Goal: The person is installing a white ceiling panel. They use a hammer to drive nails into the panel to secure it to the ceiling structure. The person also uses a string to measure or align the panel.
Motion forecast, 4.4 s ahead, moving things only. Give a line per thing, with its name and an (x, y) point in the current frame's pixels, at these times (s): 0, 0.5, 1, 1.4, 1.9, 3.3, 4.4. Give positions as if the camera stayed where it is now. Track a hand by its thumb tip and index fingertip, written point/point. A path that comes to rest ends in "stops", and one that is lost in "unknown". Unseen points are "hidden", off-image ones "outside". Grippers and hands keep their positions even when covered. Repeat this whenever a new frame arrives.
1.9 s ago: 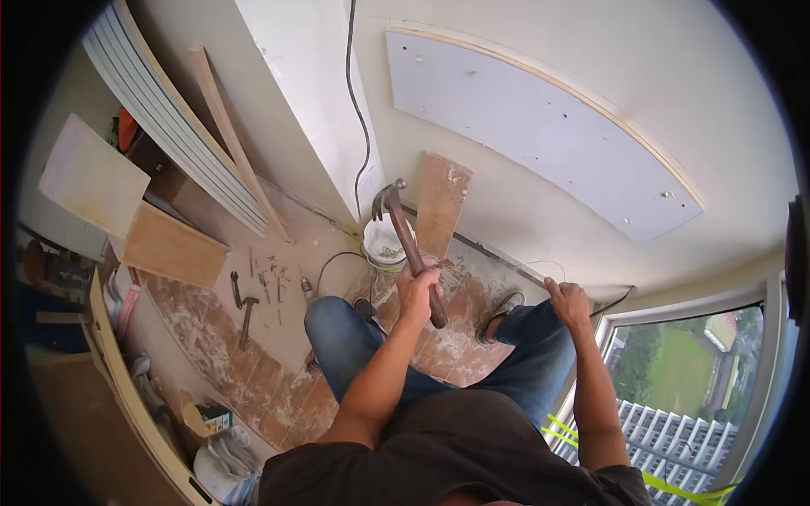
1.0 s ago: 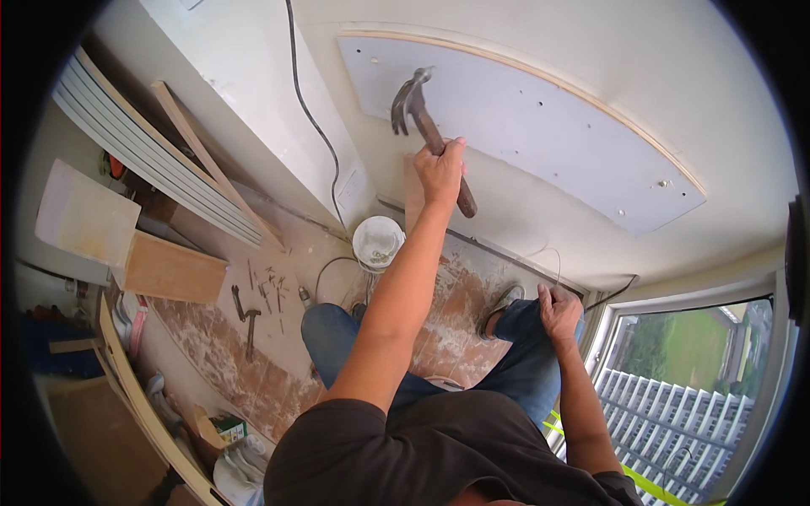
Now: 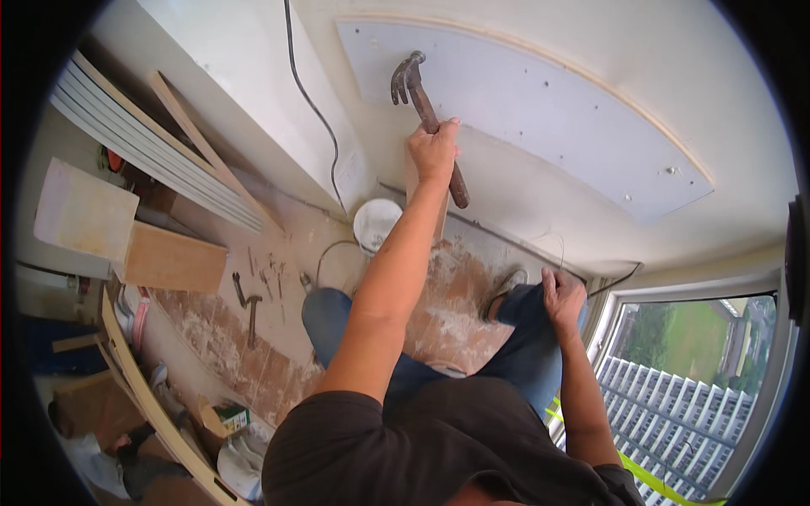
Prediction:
claw hammer with dark wooden handle: (434, 129) (449, 316) (433, 309) (425, 301) (435, 319) stops
thin wire string: (559, 240) (545, 246) (465, 314) (465, 305) (464, 296) (430, 56) (434, 57)
left hand: (452, 119)/(450, 130) (452, 313)/(452, 312) (436, 309)/(430, 311) (431, 300)/(422, 296) (449, 292)/(450, 291) (420, 60)/(414, 62) (427, 60)/(418, 66)
right hand: (546, 267)/(554, 284) (546, 265)/(547, 274) (465, 313)/(461, 311) (466, 298)/(460, 298) (469, 292)/(467, 271) (431, 55)/(426, 57) (432, 52)/(429, 56)

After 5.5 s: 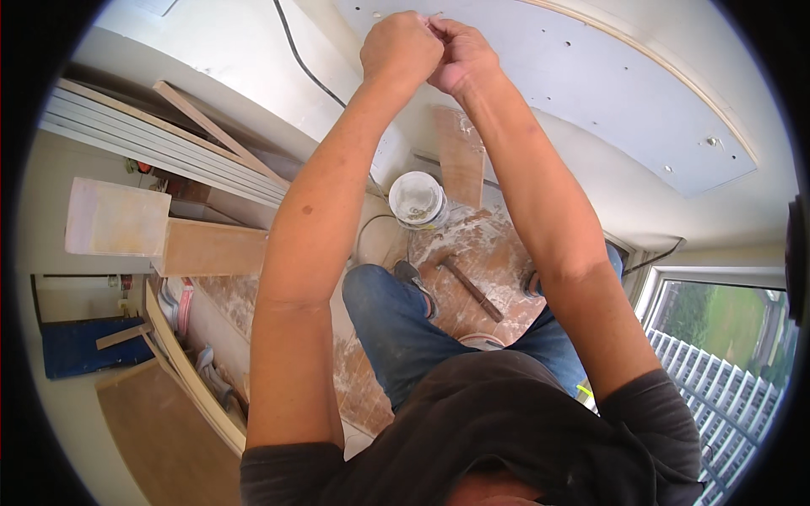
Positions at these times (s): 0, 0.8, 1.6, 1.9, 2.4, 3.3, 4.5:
thin wire string: (432, 23) (438, 141) (484, 271) (495, 310) (494, 304) (461, 264) (495, 293)
left hand: (427, 34)/(425, 37) (436, 153)/(439, 157) (479, 304)/(479, 302) (485, 313)/(482, 314) (489, 306)/(483, 310) (459, 268)/(459, 267) (492, 291)/(494, 289)
right hand: (433, 21)/(425, 21) (443, 132)/(437, 134) (520, 290)/(531, 272) (499, 312)/(504, 310) (499, 300)/(501, 300) (511, 288)/(506, 285) (496, 296)/(495, 297)

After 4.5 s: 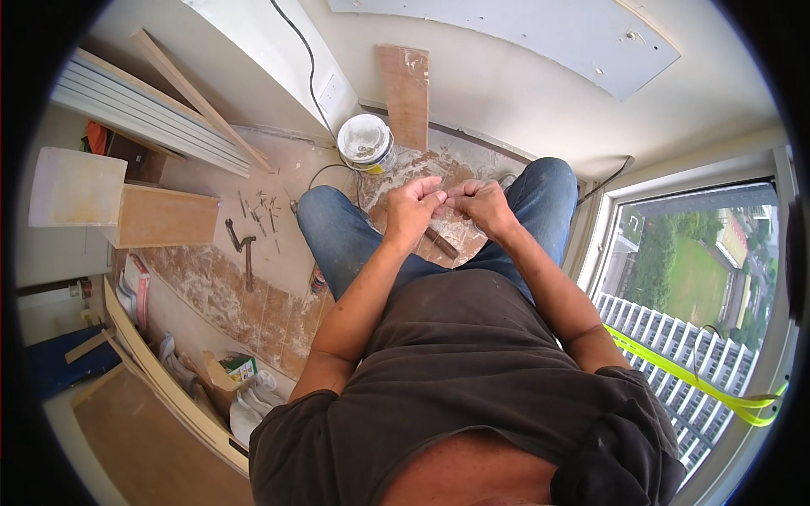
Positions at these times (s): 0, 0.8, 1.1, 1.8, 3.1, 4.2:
thin wire string: (445, 195) (444, 203) (443, 202) (436, 227) hidden hidden
left hand: (442, 191)/(444, 191) (434, 207)/(433, 203) (431, 205)/(430, 205) (428, 222)/(428, 229) (401, 22)/(400, 22) (403, 14)/(401, 16)
right hand: (447, 200)/(447, 201) (452, 207)/(454, 204) (453, 203)/(455, 202) (447, 225)/(443, 229) (454, 212)/(453, 217) (449, 209)/(448, 215)

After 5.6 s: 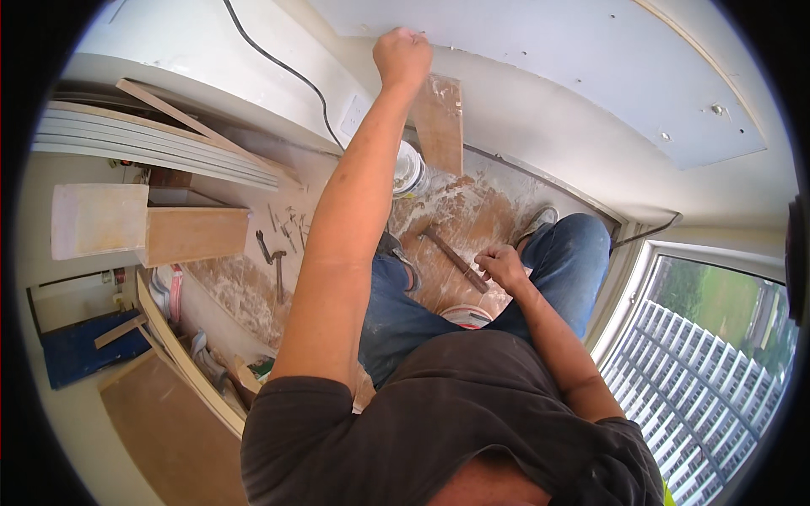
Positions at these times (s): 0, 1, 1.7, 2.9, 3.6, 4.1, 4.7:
claw hammer with dark wooden handle: (456, 259) (460, 266) (446, 202) (432, 134) (466, 85) (454, 89) (417, 109)
left hand: (419, 35)/(418, 43) (456, 253)/(443, 253) (456, 197)/(449, 197) (462, 126)/(455, 131) (481, 79)/(476, 78) (471, 81)/(470, 80) (442, 103)/(436, 100)
right hand: (478, 258)/(478, 263) (494, 286)/(493, 287) (495, 237)/(493, 233) (573, 203)/(574, 205) (595, 204)/(596, 206) (590, 199)/(592, 199) (564, 178)/(564, 181)

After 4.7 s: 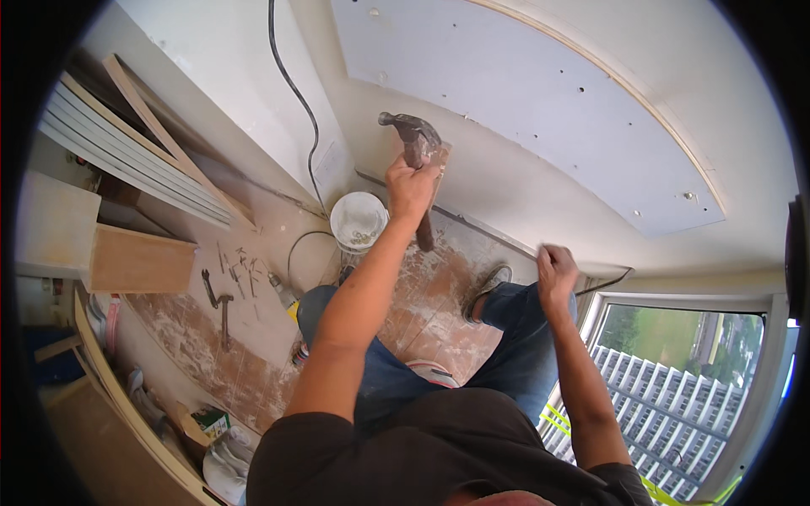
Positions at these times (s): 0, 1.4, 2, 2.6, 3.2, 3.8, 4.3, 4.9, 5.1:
claw hammer with dark wooden handle: (418, 175) (403, 201) (420, 161) (420, 158) (421, 158) (414, 155) (427, 159) stops
left hand: (433, 168)/(427, 164) (433, 185)/(425, 192) (437, 160)/(438, 150) (440, 155)/(441, 145) (442, 150)/(440, 141) (431, 155)/(432, 151) (444, 161)/(442, 159) (453, 162)/(452, 160) (449, 158)/(449, 156)
right hand: (540, 248)/(539, 250) (451, 100)/(446, 104) (451, 101)/(446, 104) (452, 99)/(447, 102) (453, 99)/(448, 102) (452, 101)/(448, 107) (464, 107)/(451, 102) (459, 99)/(455, 103) (460, 98)/(457, 103)

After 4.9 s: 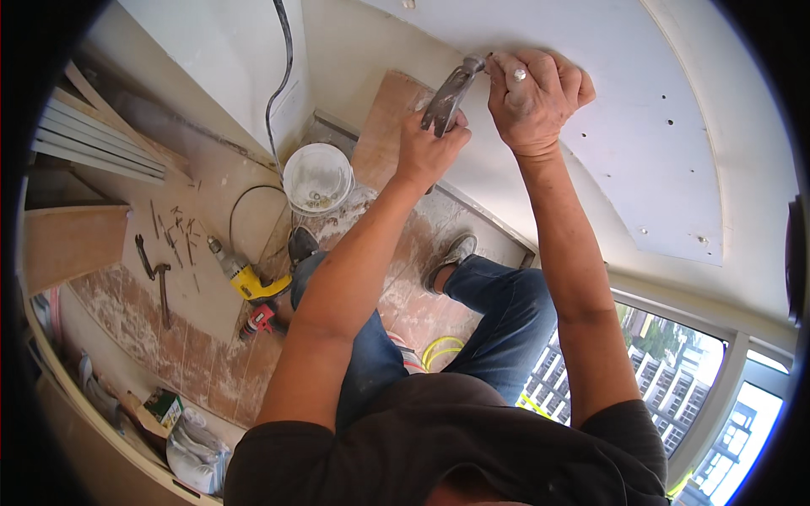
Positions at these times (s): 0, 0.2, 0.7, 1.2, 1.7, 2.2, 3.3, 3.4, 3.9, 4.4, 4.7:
claw hammer with dark wooden handle: (438, 123) (437, 120) (449, 116) (412, 113) (376, 125) (346, 156) (313, 208) (301, 213) (280, 197) (276, 182) (285, 176)
left hand: (463, 130)/(462, 128) (459, 125)/(459, 122) (462, 123)/(461, 123) (433, 114)/(434, 110) (397, 114)/(395, 116) (370, 146)/(364, 142) (314, 165)/(318, 158) (298, 171)/(308, 163) (286, 173)/(291, 172) (302, 178)/(296, 176) (310, 173)/(310, 169)
right hand: (501, 60)/(501, 65) (503, 60)/(503, 65) (506, 60)/(505, 63) (497, 59)/(485, 65) (458, 109)/(451, 112) (485, 255)/(485, 253) (410, 264)/(410, 267) (410, 265)/(410, 267) (415, 265)/(416, 270) (417, 261)/(417, 268) (417, 251)/(417, 258)

